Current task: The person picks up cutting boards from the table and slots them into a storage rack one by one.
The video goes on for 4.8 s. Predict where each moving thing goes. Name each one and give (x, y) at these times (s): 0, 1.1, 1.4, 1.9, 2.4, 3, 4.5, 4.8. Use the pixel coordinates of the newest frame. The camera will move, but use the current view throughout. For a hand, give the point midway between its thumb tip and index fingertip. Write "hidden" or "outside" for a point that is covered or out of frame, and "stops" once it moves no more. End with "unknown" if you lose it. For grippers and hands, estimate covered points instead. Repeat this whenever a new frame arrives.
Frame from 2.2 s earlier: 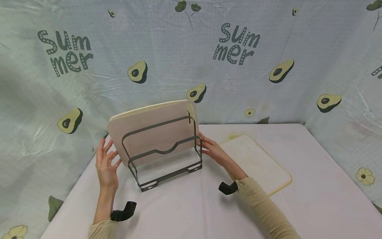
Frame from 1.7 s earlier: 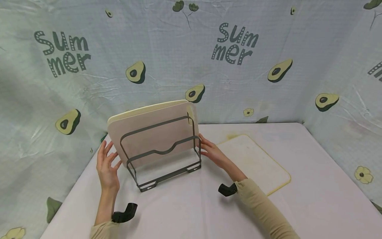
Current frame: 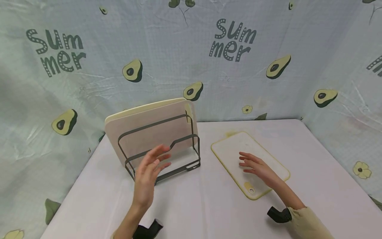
white cutting board with yellow rim: (249, 162) (249, 162) (249, 162) (249, 162) (247, 162) (244, 163) (234, 174) (233, 178)
left hand: (158, 152) (227, 178) (231, 183) (229, 183) (230, 182) (223, 181) (202, 181) (200, 182)
right hand: (239, 156) (273, 156) (275, 149) (269, 142) (267, 144) (265, 149) (260, 143) (261, 144)

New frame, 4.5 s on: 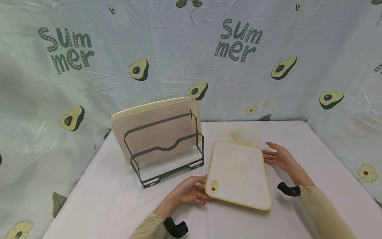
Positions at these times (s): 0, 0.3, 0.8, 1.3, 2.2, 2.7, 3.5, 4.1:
white cutting board with yellow rim: (239, 173) (238, 176) (240, 178) (241, 180) (242, 174) (240, 163) (226, 151) (199, 138)
left hand: (205, 179) (203, 180) (197, 179) (196, 182) (196, 173) (193, 162) (176, 152) (144, 137)
right hand: (264, 143) (265, 144) (271, 150) (274, 158) (276, 156) (277, 149) (267, 139) (243, 134)

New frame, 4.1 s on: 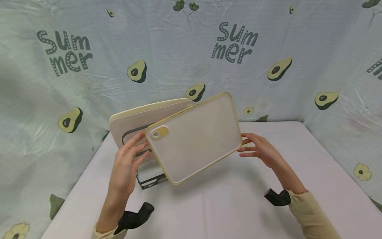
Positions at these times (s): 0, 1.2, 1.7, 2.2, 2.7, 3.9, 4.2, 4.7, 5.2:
white cutting board with yellow rim: (196, 138) (157, 105) (156, 111) (155, 120) (157, 127) (160, 139) (160, 139) stops
left hand: (141, 137) (81, 97) (85, 99) (89, 109) (96, 116) (104, 131) (105, 132) stops
right hand: (240, 134) (210, 112) (205, 117) (201, 126) (201, 132) (202, 142) (202, 143) stops

